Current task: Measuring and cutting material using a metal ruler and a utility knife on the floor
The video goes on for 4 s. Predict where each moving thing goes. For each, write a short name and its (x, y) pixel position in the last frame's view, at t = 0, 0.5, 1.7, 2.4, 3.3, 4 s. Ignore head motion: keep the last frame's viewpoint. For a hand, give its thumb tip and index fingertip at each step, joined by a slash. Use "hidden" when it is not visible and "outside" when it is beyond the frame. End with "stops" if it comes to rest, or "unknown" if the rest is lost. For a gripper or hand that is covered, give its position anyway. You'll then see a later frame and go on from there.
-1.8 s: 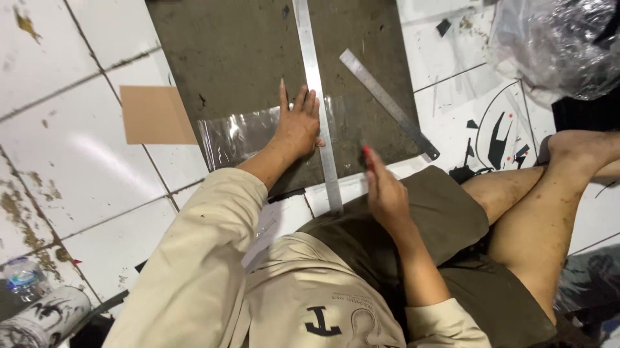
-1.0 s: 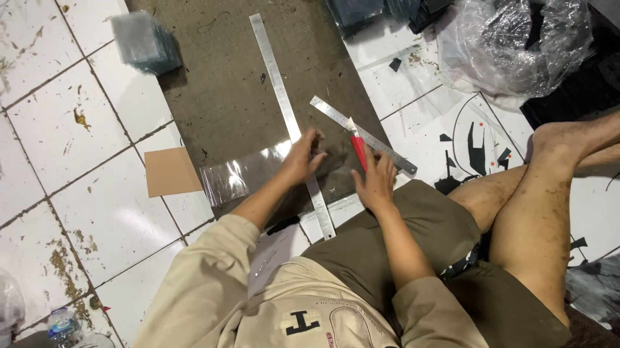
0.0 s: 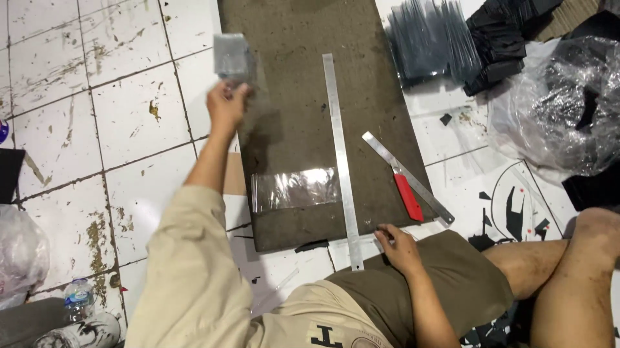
long steel ruler: (342, 162) (342, 162) (337, 155) (327, 160) (331, 164) (331, 164)
short steel ruler: (408, 178) (408, 178) (408, 178) (408, 178) (377, 167) (412, 197)
clear plastic strip: (295, 189) (295, 189) (306, 192) (313, 192) stops
left hand: (247, 88)/(238, 83) (260, 77)/(227, 53) (331, 211)/(329, 181) (335, 217)/(331, 171) (334, 224)/(334, 173) (336, 225)/(335, 174)
right hand: (378, 235)/(379, 229) (377, 240)/(379, 235) (352, 252)/(362, 222) (356, 228)/(364, 211) (387, 172)/(392, 158) (398, 194)/(411, 200)

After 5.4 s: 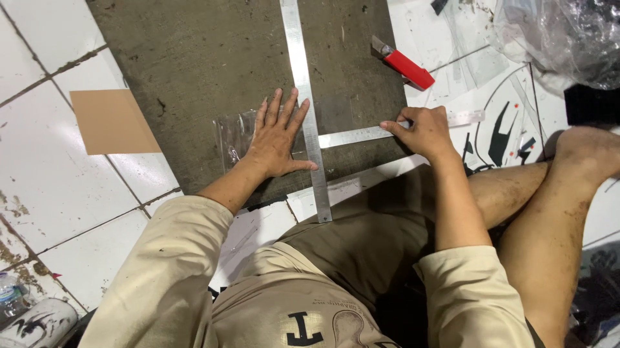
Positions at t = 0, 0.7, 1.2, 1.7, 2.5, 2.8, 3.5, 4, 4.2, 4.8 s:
short steel ruler: (402, 129) (400, 98) (398, 97) (399, 97) (372, 73) stops
red utility knife: (404, 65) (404, 65) (404, 65) (404, 65) (392, 65) (403, 77) (309, 123) (318, 169) (319, 171) (306, 114)
left hand: (315, 168)/(308, 101) (313, 169)/(306, 101) (313, 167)/(305, 100) (314, 167)/(305, 100) (310, 169)/(304, 102) (305, 161)/(301, 103) (302, 151)/(296, 97) (303, 149)/(297, 93) (303, 150)/(296, 95) (303, 144)/(298, 89)
right hand: (382, 125)/(401, 127) (380, 95)/(398, 97) (379, 94)/(398, 97) (379, 93)/(398, 96) (389, 75)/(406, 50) (402, 85)/(400, 83) (317, 135)/(316, 109) (328, 194)/(326, 157) (333, 193)/(329, 156) (318, 138)/(314, 109)

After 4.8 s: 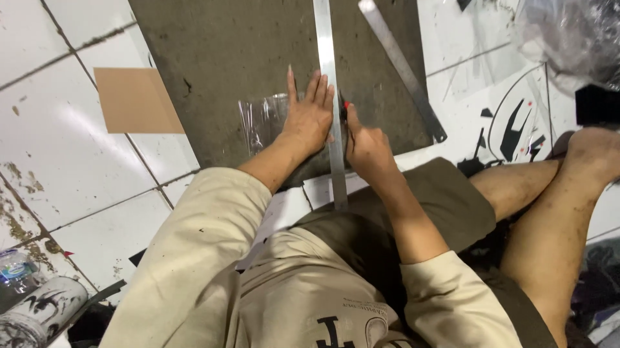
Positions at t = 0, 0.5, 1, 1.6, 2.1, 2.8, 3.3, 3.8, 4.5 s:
red utility knife: (347, 113) (364, 145) (347, 124) (355, 126) (347, 153) (346, 112) (358, 167) (409, 140) (413, 132)
small clear plastic piece: hidden hidden hidden hidden hidden hidden (360, 111) (360, 111) (373, 116)
left hand: (332, 144)/(330, 90) (331, 148)/(328, 96) (332, 146)/(330, 94) (330, 149)/(328, 98) (331, 142)/(329, 88) (331, 145)/(329, 92) (335, 138)/(333, 84) (347, 120)/(340, 80) (363, 129)/(362, 111)
right hand: (351, 138)/(347, 109) (367, 167)/(362, 134) (352, 144)/(348, 115) (361, 145)/(361, 117) (353, 184)/(351, 145) (351, 131)/(348, 102) (358, 186)/(357, 158) (393, 160)/(407, 130) (384, 156)/(401, 135)

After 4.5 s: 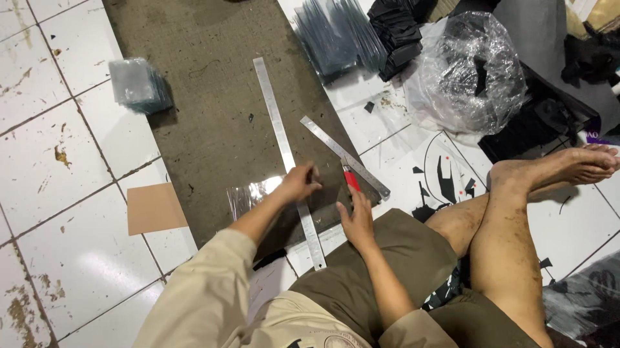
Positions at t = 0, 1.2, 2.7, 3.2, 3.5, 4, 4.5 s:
long steel ruler: (289, 162) (289, 162) (296, 153) (286, 157) (277, 161) (276, 163) (274, 165)
red utility knife: (352, 183) (355, 184) (355, 184) (355, 184) (355, 184) (355, 184) (361, 149)
clear plastic strip: (263, 196) (263, 196) (271, 189) (282, 188) stops
small clear plastic piece: (325, 180) (146, 71) hidden hidden hidden hidden hidden
left hand: (318, 190)/(314, 177) (128, 86)/(125, 83) (294, 205)/(294, 178) (280, 197)/(287, 180) (288, 206)/(282, 173) (295, 217)/(279, 167) (293, 220)/(282, 168)
right hand: (337, 206)/(346, 188) (313, 231)/(330, 191) (319, 233)/(329, 206) (309, 244)/(314, 213) (301, 246)/(305, 213) (327, 203)/(333, 189) (368, 167)/(372, 147)

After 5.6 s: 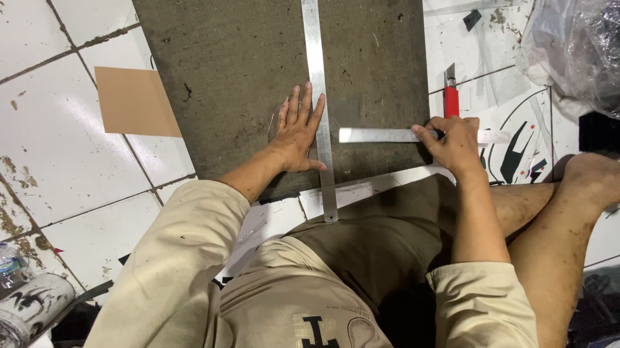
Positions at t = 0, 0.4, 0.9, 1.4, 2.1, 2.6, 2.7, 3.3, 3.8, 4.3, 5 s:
short steel ruler: (424, 135) (411, 138) (410, 137) (409, 137) (409, 105) (411, 103) (411, 103) (413, 104) (402, 95) stops
red utility knife: (451, 100) (451, 100) (451, 100) (451, 100) (451, 100) (451, 100) (451, 100) (451, 100) (462, 123) (411, 176) (293, 126)
left hand: (322, 169)/(322, 95) (320, 169)/(320, 95) (322, 170)/(319, 95) (322, 169)/(318, 96) (319, 171)/(317, 97) (320, 169)/(318, 96) (319, 169)/(318, 95) (320, 171)/(318, 96) (319, 171)/(316, 100) (314, 156)/(312, 97) (318, 151)/(313, 89)
right hand: (415, 130)/(427, 137) (400, 132)/(415, 136) (398, 131)/(413, 137) (397, 131)/(413, 137) (400, 98)/(416, 104) (397, 95)/(414, 102) (397, 94)/(415, 103) (403, 97)/(417, 101) (435, 120)/(459, 108) (414, 145)/(415, 138) (336, 138)/(334, 109)

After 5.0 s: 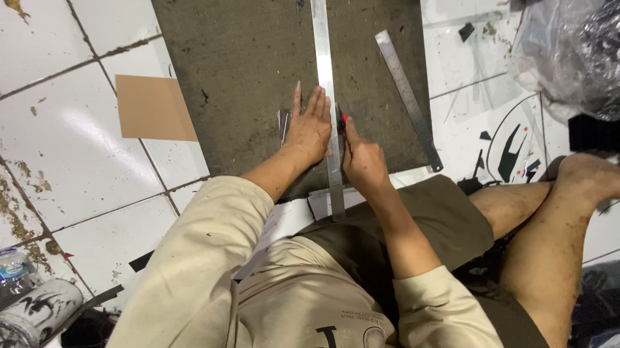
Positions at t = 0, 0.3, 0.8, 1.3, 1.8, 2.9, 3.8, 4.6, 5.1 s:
red utility knife: (345, 128) (353, 180) (353, 135) (348, 169) (353, 137) (349, 131) (362, 156) (358, 200) (356, 125)
right hand: (348, 145)/(346, 118) (356, 205)/(357, 173) (354, 148)/(355, 122) (354, 197)/(353, 162) (356, 150)/(355, 123) (354, 145)/(351, 120) (361, 164)/(363, 135) (361, 208)/(359, 178) (352, 139)/(350, 111)

